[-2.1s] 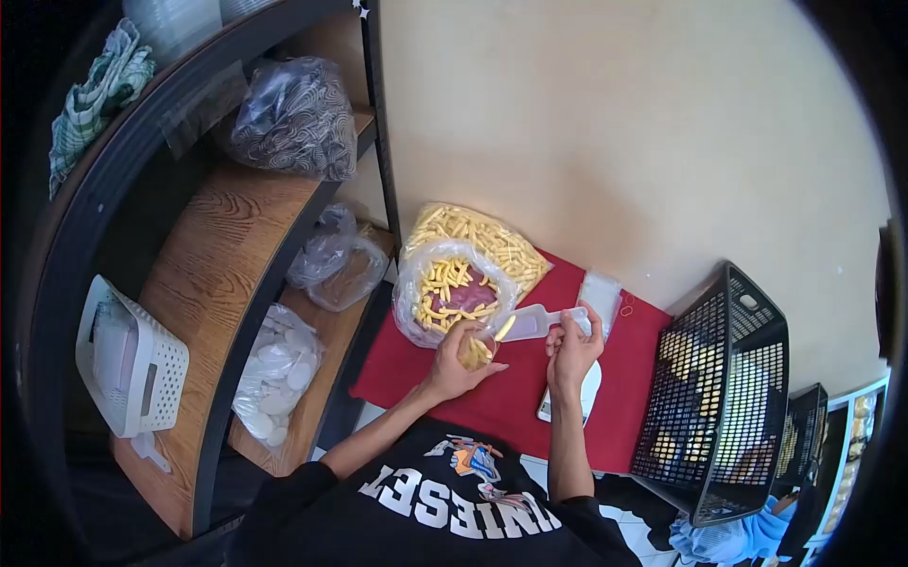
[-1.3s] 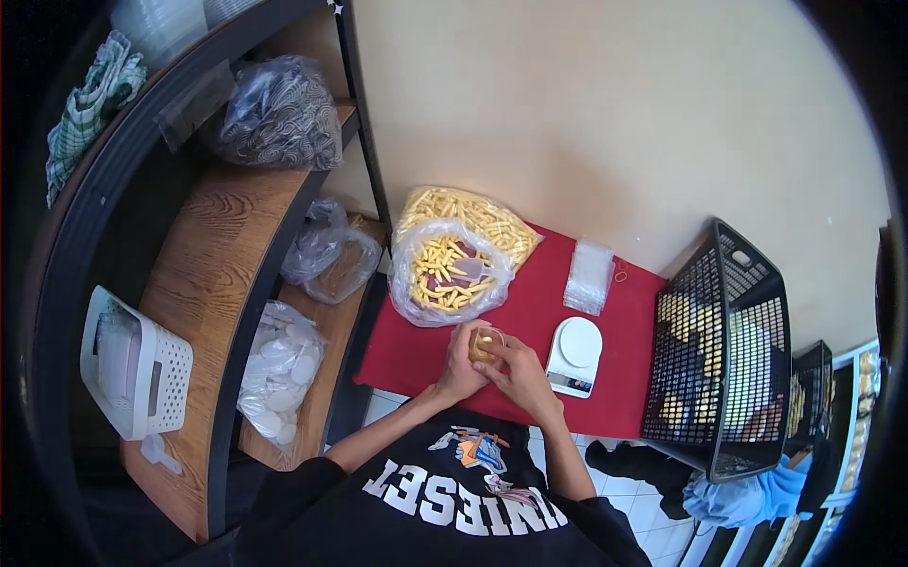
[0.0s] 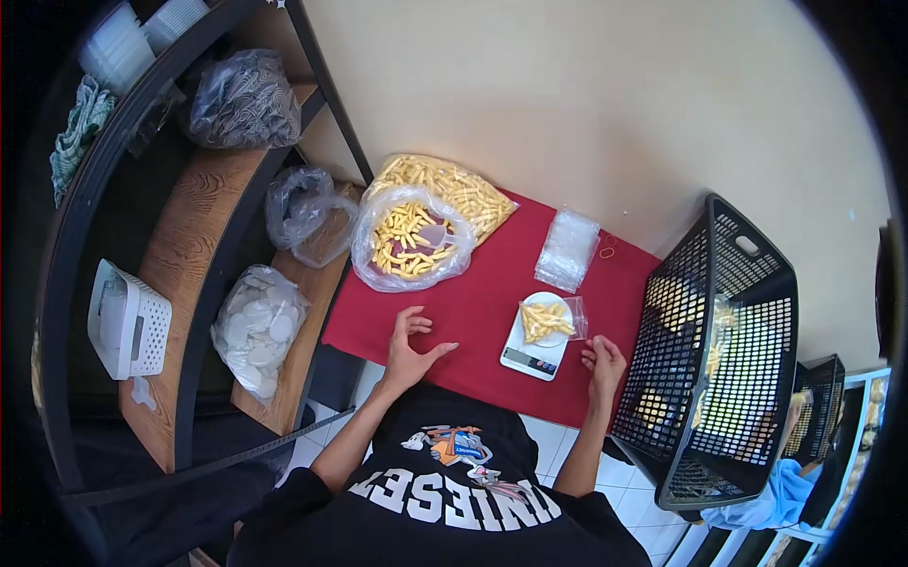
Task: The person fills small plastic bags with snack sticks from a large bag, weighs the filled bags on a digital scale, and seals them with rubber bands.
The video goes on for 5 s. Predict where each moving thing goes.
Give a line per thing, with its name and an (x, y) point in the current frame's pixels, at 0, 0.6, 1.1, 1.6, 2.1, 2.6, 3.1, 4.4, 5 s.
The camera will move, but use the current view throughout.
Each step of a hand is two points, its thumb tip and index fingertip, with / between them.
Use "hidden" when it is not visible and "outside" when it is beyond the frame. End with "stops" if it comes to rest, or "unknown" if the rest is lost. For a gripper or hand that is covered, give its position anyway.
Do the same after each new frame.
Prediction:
small clear zip bag of snack sticks: (549, 320) (551, 321) (546, 321) (482, 324) (478, 323) (484, 327) (481, 331) (488, 327) (490, 317)
left hand: (453, 347)/(421, 308) (477, 340)/(453, 299) (458, 344)/(439, 309) (478, 294)/(484, 280) (477, 285)/(484, 281) (477, 289)/(482, 286) (479, 291)/(485, 289) (487, 294)/(490, 289) (486, 295)/(491, 292)
right hand: (596, 339)/(596, 335) (585, 334)/(579, 332) (587, 324)/(582, 322) (523, 305)/(522, 301) (517, 307)/(520, 301) (525, 309)/(525, 304) (518, 312)/(520, 303) (515, 312)/(518, 306) (505, 311)/(507, 302)

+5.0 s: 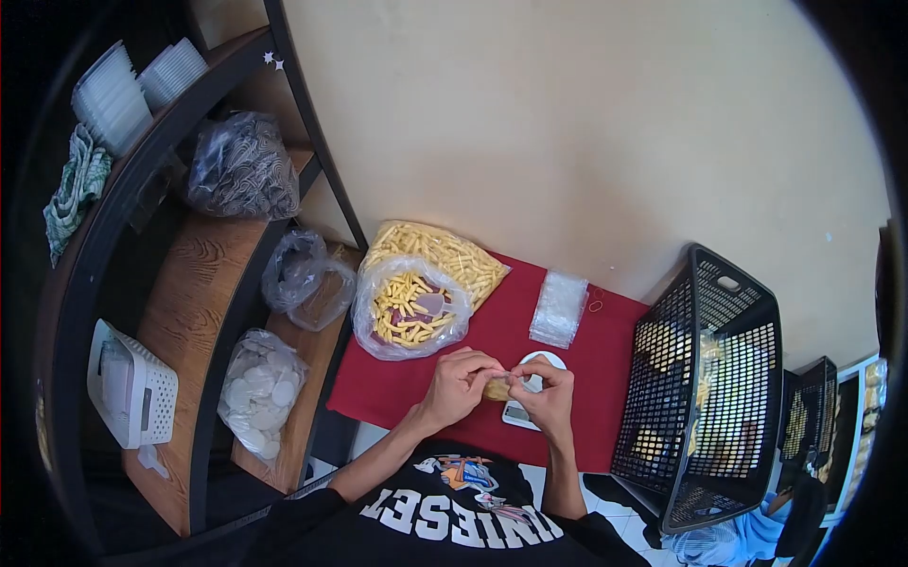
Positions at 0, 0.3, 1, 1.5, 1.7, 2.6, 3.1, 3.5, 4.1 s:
small clear zip bag of snack sticks: (497, 387) (496, 389) (495, 385) (490, 387) (488, 391) (493, 390) (499, 423) (709, 347) hidden
left hand: (495, 371)/(499, 368) (495, 375)/(502, 373) (488, 368)/(497, 366) (485, 368)/(493, 367) (486, 371)/(492, 369) (478, 367)/(482, 365) (493, 395)/(499, 395) (451, 363)/(461, 377) (457, 405)/(456, 407)
right hand: (511, 382)/(513, 374) (511, 384)/(512, 376) (506, 380)/(511, 371) (503, 385)/(508, 372) (500, 383)/(503, 373) (529, 407)/(531, 400) (524, 419)/(523, 410) (715, 401)/(720, 387) (554, 333)/(565, 315)

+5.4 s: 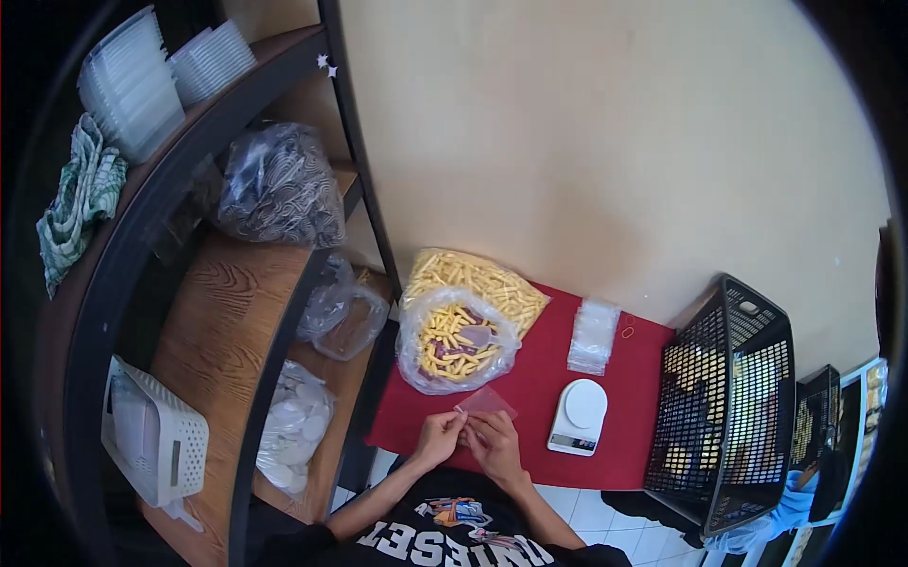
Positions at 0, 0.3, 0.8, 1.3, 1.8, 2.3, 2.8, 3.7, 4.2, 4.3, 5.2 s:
small clear zip bag of snack sticks: (484, 411) (444, 413) (434, 414) (459, 424) (460, 428) (389, 392) (403, 377) (430, 401) (440, 420) stops
translucent plastic scoop: (481, 336) (481, 336) (481, 336) (481, 336) (481, 336) (481, 336) hidden hidden (516, 368) (515, 370) (507, 375)
large open plastic bag of snack sticks: (455, 342) (455, 342) (455, 342) (455, 342) (455, 342) (452, 341) (481, 316) (482, 347) stops
left hand: (463, 414)/(470, 427) (447, 409)/(446, 413) (453, 415)/(452, 419) (452, 417)/(440, 422) (462, 453)/(465, 379) (412, 368)/(395, 364) (428, 340)/(419, 336) (459, 412)/(434, 378) (463, 425)/(446, 398) (468, 431)/(453, 399) (478, 425)/(465, 383)
right hand: (470, 431)/(470, 420) (440, 427)/(450, 410) (460, 427)/(458, 423) (466, 433)/(460, 419) (456, 439)/(458, 410) (499, 314)/(511, 305) (540, 285)/(537, 271) (515, 346)/(514, 334) (536, 376)/(537, 373) (531, 380)/(532, 378) (514, 387)/(522, 385)

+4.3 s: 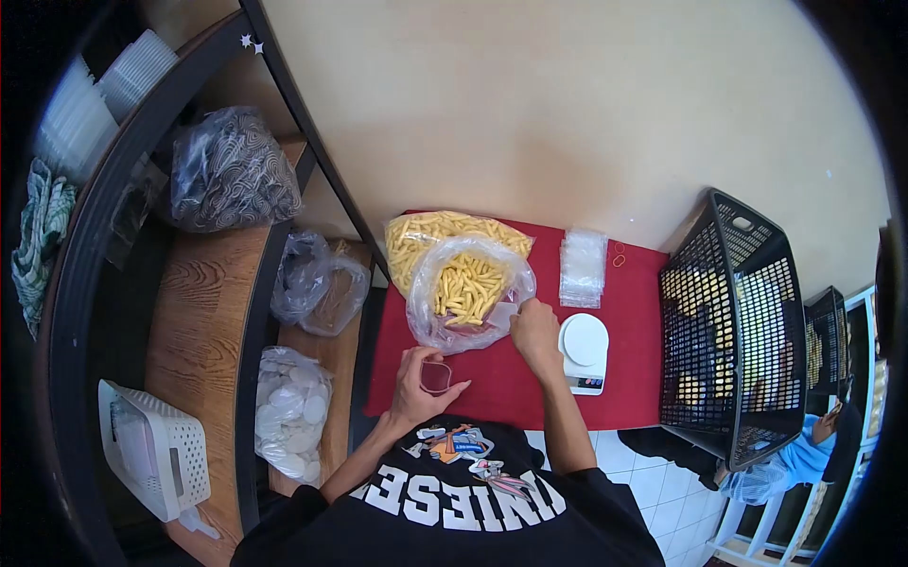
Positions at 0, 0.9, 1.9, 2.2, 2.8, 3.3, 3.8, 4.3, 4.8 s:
small clear zip bag of snack sticks: (434, 377) (438, 377) (456, 375) (455, 373) (441, 373) (447, 336) (470, 322) (469, 330) (467, 318)
translucent plastic scoop: (504, 313) (496, 320) (466, 298) (457, 283) (467, 292) (485, 300) (509, 309) (492, 307) (491, 296)
large open plastic bag of snack sticks: (470, 292) (469, 292) (465, 293) (464, 293) (453, 298) (439, 301) stops
left hand: (461, 385)/(438, 352) (475, 378)/(454, 335) (470, 380)/(451, 361) (470, 380)/(451, 361) (458, 376)/(437, 358) (474, 357)/(446, 297) (489, 332)/(470, 259) (491, 334)/(474, 261) (480, 322)/(446, 256)
right hand: (521, 320)/(522, 318) (504, 331)/(513, 328) (468, 302)/(474, 303) (450, 287)/(453, 287) (470, 308)/(471, 308) (508, 317)/(511, 303) (531, 318)/(525, 302) (506, 314)/(497, 303) (510, 301)/(509, 283)

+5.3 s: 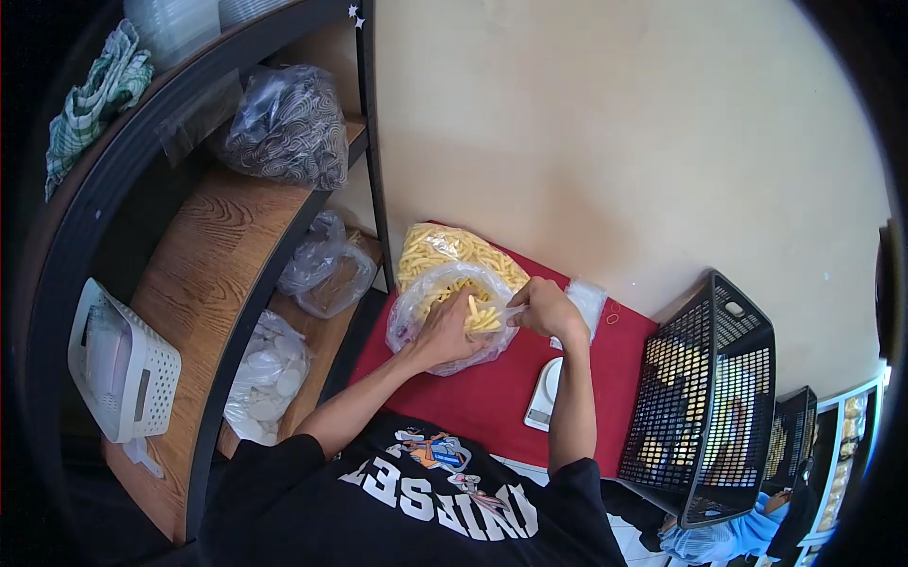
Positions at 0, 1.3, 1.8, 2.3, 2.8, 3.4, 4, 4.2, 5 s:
small clear zip bag of snack sticks: (470, 335) (438, 333) (429, 328) (440, 330) (436, 328) (442, 334) (439, 329) (437, 323) (440, 321)
translucent plastic scoop: (492, 318) (471, 348) (473, 337) (480, 315) (474, 307) (462, 297) hidden hidden (473, 311)
left hand: (486, 339)/(477, 291) (465, 337)/(445, 311) (459, 333)/(431, 304) (467, 341)/(450, 317) (463, 337)/(445, 313) (468, 348)/(450, 318) (465, 339)/(444, 307) stops
right hand: (514, 325)/(513, 306) (471, 349)/(480, 355) (462, 352)/(473, 357) (474, 328)/(486, 321) (468, 322)/(480, 318) (452, 313)/(461, 306) (422, 286)/(438, 282) (429, 276)/(434, 278) (480, 329)/(483, 322)

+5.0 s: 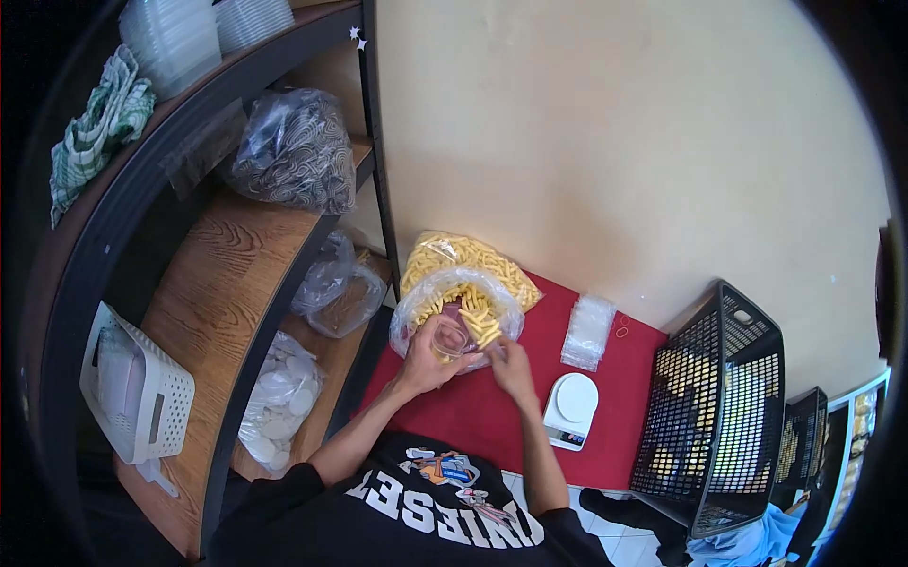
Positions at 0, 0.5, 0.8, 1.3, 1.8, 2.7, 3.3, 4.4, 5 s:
small clear zip bag of snack sticks: (451, 343) (471, 349) (473, 356) (478, 354) (445, 362) (457, 367) (446, 384) (585, 400) (584, 402)
translucent plastic scoop: (484, 332) (507, 342) (489, 350) (503, 338) (500, 312) (470, 328) stops
left hand: (475, 357)/(457, 329) (489, 361)/(479, 326) (480, 371)/(480, 338) (491, 371)/(481, 338) (458, 361)/(463, 334) (463, 386)/(482, 346) (453, 398)/(462, 355) (468, 383)/(472, 383) (462, 382)/(466, 380)
right hand: (491, 349)/(494, 341) (525, 350)/(524, 344) (493, 362)/(492, 349) (523, 343)/(525, 330) (519, 327)/(523, 318) (476, 353)/(473, 340) (510, 398)/(508, 384) (612, 400)/(611, 398) (622, 413)/(621, 413)

